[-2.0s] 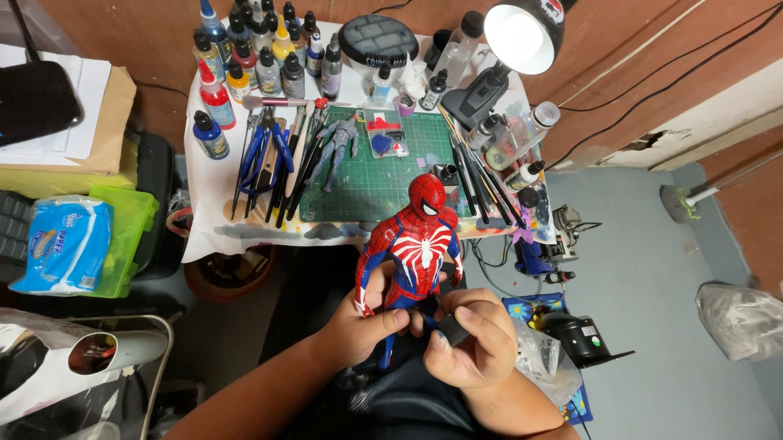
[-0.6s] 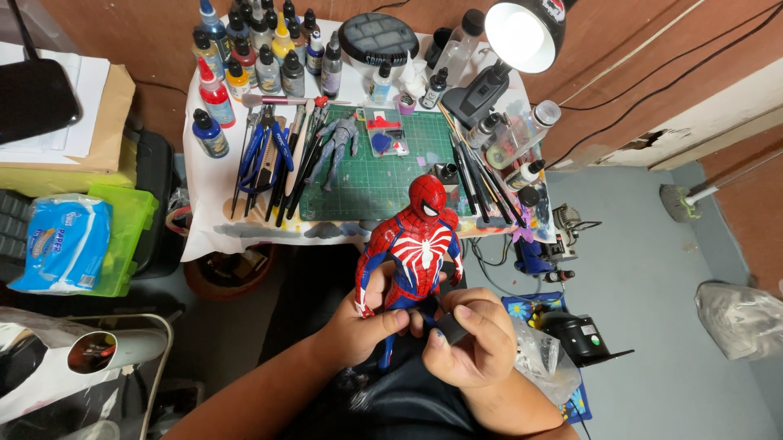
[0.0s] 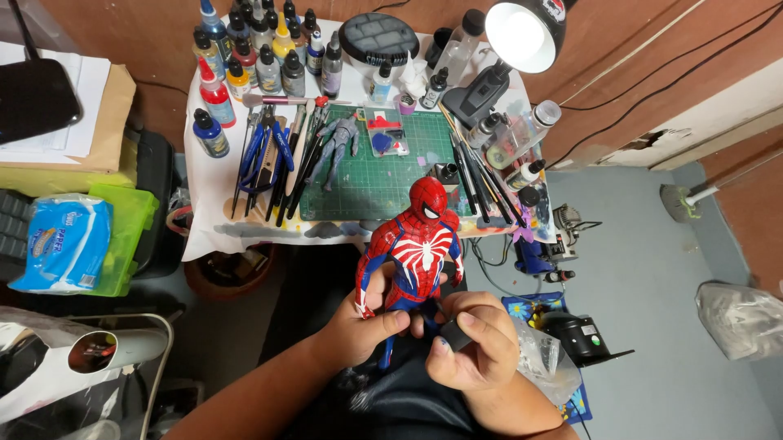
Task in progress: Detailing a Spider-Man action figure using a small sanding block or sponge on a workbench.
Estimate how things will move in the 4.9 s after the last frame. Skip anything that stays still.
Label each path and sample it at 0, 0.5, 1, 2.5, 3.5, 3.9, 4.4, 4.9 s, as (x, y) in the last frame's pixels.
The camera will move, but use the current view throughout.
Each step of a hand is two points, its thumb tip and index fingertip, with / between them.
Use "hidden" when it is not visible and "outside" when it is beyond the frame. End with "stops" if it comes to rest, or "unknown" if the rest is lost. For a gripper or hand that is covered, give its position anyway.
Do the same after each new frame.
red and blue Spider-Man action figure: (414, 277) (411, 271) (384, 247) (405, 249) (417, 264) stops
small black square block with thin applicator tip: (456, 334) (487, 333) (493, 176) (529, 289) (461, 314) stops
left hand: (412, 318)/(427, 271) (409, 307)/(417, 263) (384, 285)/(392, 247) (403, 287)/(409, 239) (414, 307)/(412, 262) stops
right hand: (441, 337)/(465, 317) (473, 340)/(496, 314) (489, 182)/(494, 163) (514, 300)/(526, 266) (445, 316)/(471, 296) stops

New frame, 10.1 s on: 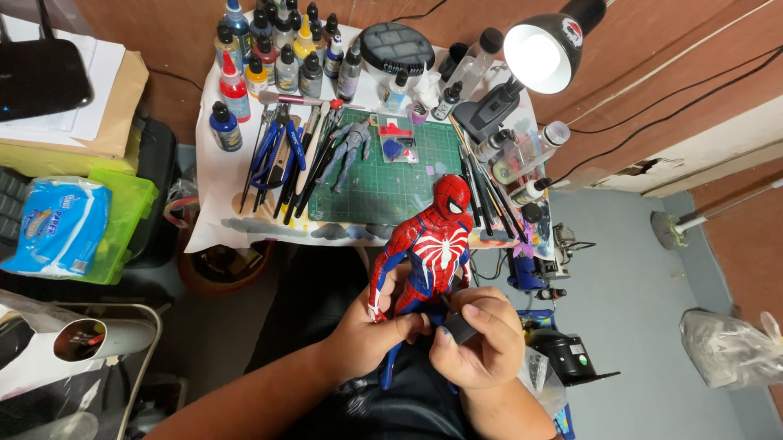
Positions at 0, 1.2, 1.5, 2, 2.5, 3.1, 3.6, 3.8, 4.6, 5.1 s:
small black square block with thin applicator tip: (460, 328) (459, 325) (459, 326) (458, 325) (459, 328) (459, 329) (458, 325) (466, 324) (459, 305) (458, 305)
right hand: (443, 329)/(470, 310) (442, 326)/(470, 307) (444, 327)/(469, 308) (441, 327)/(468, 308) (442, 329)/(469, 311) (442, 331)/(469, 312) (441, 328)/(469, 309) (452, 326)/(475, 308) (445, 308)/(468, 292) (444, 307)/(467, 292)

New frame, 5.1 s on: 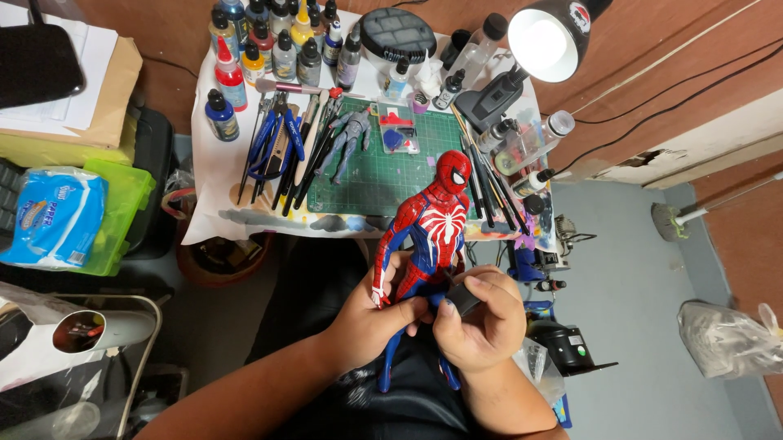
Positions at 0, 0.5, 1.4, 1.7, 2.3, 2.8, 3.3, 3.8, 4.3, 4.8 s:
small black square block with thin applicator tip: (461, 298) (462, 302) (462, 302) (463, 303) (463, 304) (463, 306) (463, 305) (465, 308) (466, 324) (463, 323)
right hand: (447, 300)/(471, 285) (449, 305)/(471, 287) (448, 304)/(469, 286) (448, 304)/(471, 287) (447, 305)/(470, 288) (448, 309)/(472, 291) (447, 307)/(469, 289) (448, 312)/(472, 292) (449, 326)/(478, 308) (444, 326)/(473, 307)

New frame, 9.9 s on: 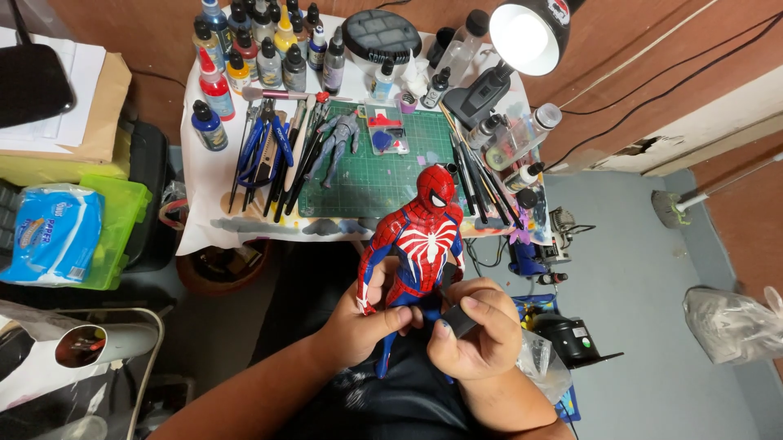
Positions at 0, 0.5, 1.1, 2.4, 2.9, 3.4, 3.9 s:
red and blue Spider-Man action figure: (416, 270) (416, 271) (408, 253) (404, 240) stops
small black square block with thin applicator tip: (459, 320) (459, 321) (491, 322) (477, 294) (471, 263) stops
left hand: (411, 313)/(413, 269) (411, 314)/(411, 266) (402, 293)/(415, 259) (404, 279)/(407, 241) (411, 281)/(410, 258) (413, 285)/(410, 263) (406, 276)/(408, 256)
right hand: (441, 322)/(470, 303) (442, 322)/(469, 305) (476, 323)/(497, 305) (463, 295)/(480, 278) (467, 268)/(469, 254) stops

